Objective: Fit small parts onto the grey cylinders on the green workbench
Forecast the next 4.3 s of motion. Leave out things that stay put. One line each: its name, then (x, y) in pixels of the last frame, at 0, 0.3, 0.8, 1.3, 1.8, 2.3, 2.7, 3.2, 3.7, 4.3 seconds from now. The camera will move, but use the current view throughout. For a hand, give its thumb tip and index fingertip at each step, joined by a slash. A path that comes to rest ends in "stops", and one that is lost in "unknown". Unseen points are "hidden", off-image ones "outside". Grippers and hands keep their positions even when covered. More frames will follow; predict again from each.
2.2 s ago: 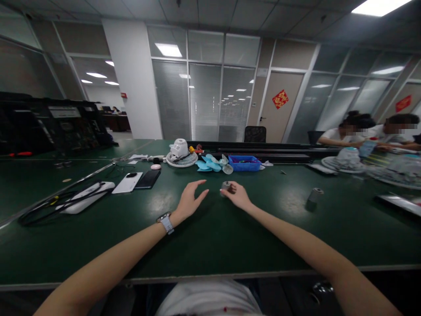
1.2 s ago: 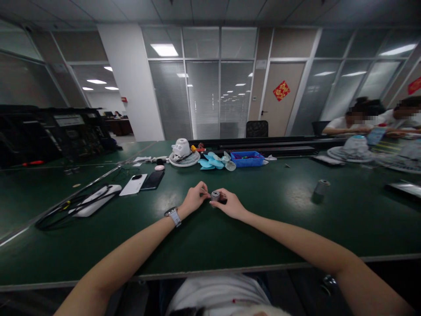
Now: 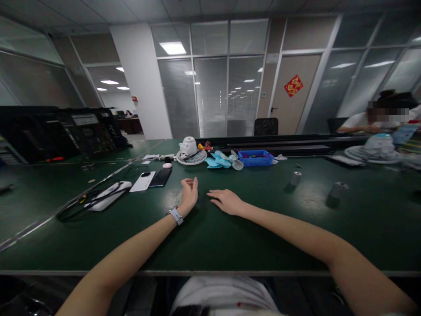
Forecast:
grey metal cylinder: (295, 178) (295, 178) (295, 178) (295, 178) (295, 178) (296, 178) (298, 178) (261, 175) (219, 196) (221, 196)
left hand: (195, 178)/(191, 181) (197, 179)/(193, 181) (199, 180)/(195, 182) (200, 180)/(196, 182) (200, 181)/(196, 182) (201, 182)/(196, 183) (197, 181)/(194, 183) (203, 178)/(202, 182) (219, 192)/(221, 191) (214, 199)/(214, 198)
right hand: (213, 201)/(207, 196) (221, 199)/(212, 200) (294, 171)/(289, 170) (298, 172)/(292, 171) (295, 170)/(298, 167) (286, 180)/(298, 173) (290, 176)/(299, 175) (254, 175)/(258, 174) (216, 202)/(216, 195) (218, 202)/(219, 193)

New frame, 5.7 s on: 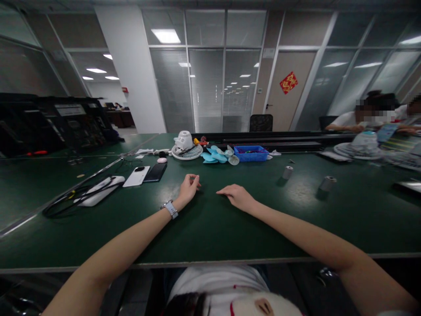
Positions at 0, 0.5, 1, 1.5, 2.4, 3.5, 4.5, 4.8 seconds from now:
grey metal cylinder: (287, 172) (287, 172) (287, 172) (287, 172) (289, 172) (219, 190) (289, 170) (288, 172)
left hand: (199, 176)/(197, 178) (200, 176)/(198, 178) (200, 177)/(198, 179) (200, 177)/(198, 179) (199, 177)/(197, 178) (218, 180)/(213, 174) (199, 176)/(197, 177) (197, 175)/(195, 177)
right hand: (229, 192)/(217, 192) (284, 166)/(279, 162) (289, 166)/(285, 163) (289, 166)/(286, 164) (282, 171)/(291, 170) (214, 197)/(222, 179) (284, 171)/(295, 166) (240, 177)/(239, 168)

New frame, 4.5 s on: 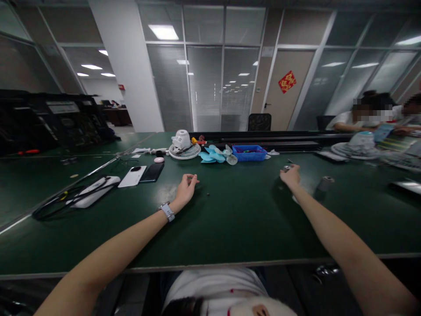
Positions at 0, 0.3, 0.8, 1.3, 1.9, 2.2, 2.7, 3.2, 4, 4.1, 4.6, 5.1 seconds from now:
grey metal cylinder: (287, 170) (285, 172) (285, 172) (285, 172) (285, 172) (287, 171) (235, 177) (217, 192) (260, 170) (277, 169) (284, 173) (284, 173)
left hand: (196, 176)/(194, 177) (194, 175)/(192, 177) (194, 175)/(192, 178) (195, 176)/(193, 178) (196, 176)/(193, 178) (196, 176)/(193, 178) (206, 183)/(205, 185) (217, 188)/(216, 184) (206, 190)/(196, 190) (202, 185)/(192, 187) (199, 182)/(191, 184) (198, 182)/(192, 184)
right hand: (281, 171)/(293, 166) (238, 177)/(237, 168) (216, 191)/(214, 191) (288, 165)/(288, 166) (287, 165)/(289, 167) (280, 171)/(289, 169) (229, 179)/(232, 177) (212, 199)/(216, 196) (253, 171)/(259, 170) (269, 169)/(276, 170) (232, 182)/(230, 171) (211, 202)/(208, 192)

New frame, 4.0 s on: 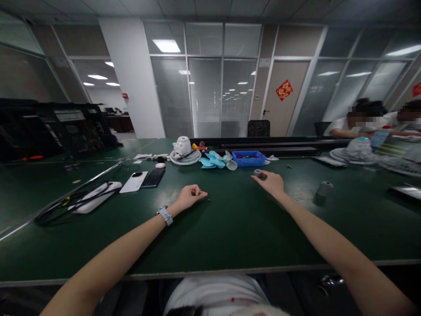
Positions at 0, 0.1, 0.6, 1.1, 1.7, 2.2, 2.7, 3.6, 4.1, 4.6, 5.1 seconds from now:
grey metal cylinder: (260, 176) (276, 175) (283, 178) (283, 178) (283, 178) (283, 178) (283, 178) (283, 178) (283, 178) (272, 175) (216, 196)
left hand: (207, 195)/(197, 196) (203, 191)/(192, 193) (200, 188)/(192, 190) (199, 188)/(192, 190) (200, 188)/(193, 190) (200, 188)/(194, 190) (201, 189)/(194, 191) (200, 189)/(195, 191) (200, 190)/(195, 191) (201, 186)/(196, 185) (214, 190)/(211, 183)
right hand: (253, 177)/(258, 176) (269, 175)/(276, 176) (232, 188)/(230, 177) (212, 208)/(208, 198) (207, 211)/(204, 207) (221, 196)/(216, 199) (290, 170)/(288, 166) (287, 170)/(283, 167) (285, 171)/(283, 169) (263, 176)/(271, 171) (211, 203)/(214, 176)

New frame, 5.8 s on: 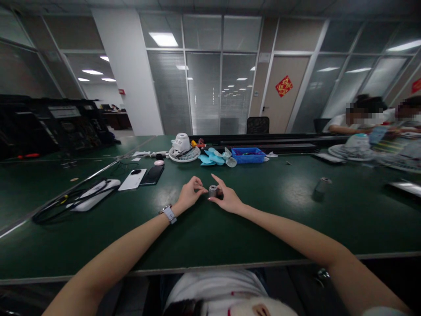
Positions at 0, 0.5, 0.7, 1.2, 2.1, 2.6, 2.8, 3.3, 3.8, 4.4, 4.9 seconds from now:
grey metal cylinder: (213, 191) (277, 172) (281, 173) (280, 175) (280, 175) (280, 175) (280, 175) (280, 175) (283, 173) (225, 185) (218, 192)
left hand: (208, 190)/(202, 185) (199, 180)/(196, 180) (190, 176)/(187, 179) (193, 177)/(190, 180) (193, 180)/(189, 179) (193, 180)/(188, 179) (193, 180)/(188, 179) (193, 181)/(188, 179) (194, 181)/(189, 179) (208, 184)/(204, 179) (219, 189)/(215, 184)
right hand: (210, 201)/(213, 174) (271, 173)/(281, 160) (277, 176)/(289, 164) (210, 204)/(201, 197) (286, 166)/(286, 164) (283, 167)/(281, 164) (283, 166)/(282, 163) (284, 167)/(281, 164) (274, 173)/(281, 175) (219, 191)/(221, 183) (212, 200)/(212, 193)

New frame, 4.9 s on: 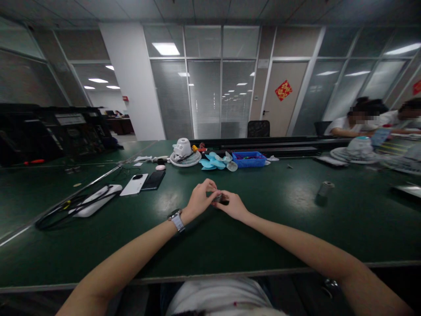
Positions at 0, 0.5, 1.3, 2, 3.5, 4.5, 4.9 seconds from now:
grey metal cylinder: (218, 197) (216, 199) (285, 176) (283, 178) (283, 178) (286, 178) (244, 178)
left hand: (219, 194)/(216, 189) (208, 196)/(202, 191) (194, 182)/(191, 186) (197, 185)/(194, 188) (198, 185)/(196, 189) (198, 186)/(196, 189) (208, 189)/(204, 186)
right hand: (213, 205)/(213, 197) (211, 208)/(210, 198) (275, 175)/(289, 170) (235, 188)/(224, 185) (281, 170)/(283, 168) (277, 178)/(285, 178) (237, 181)/(242, 177)

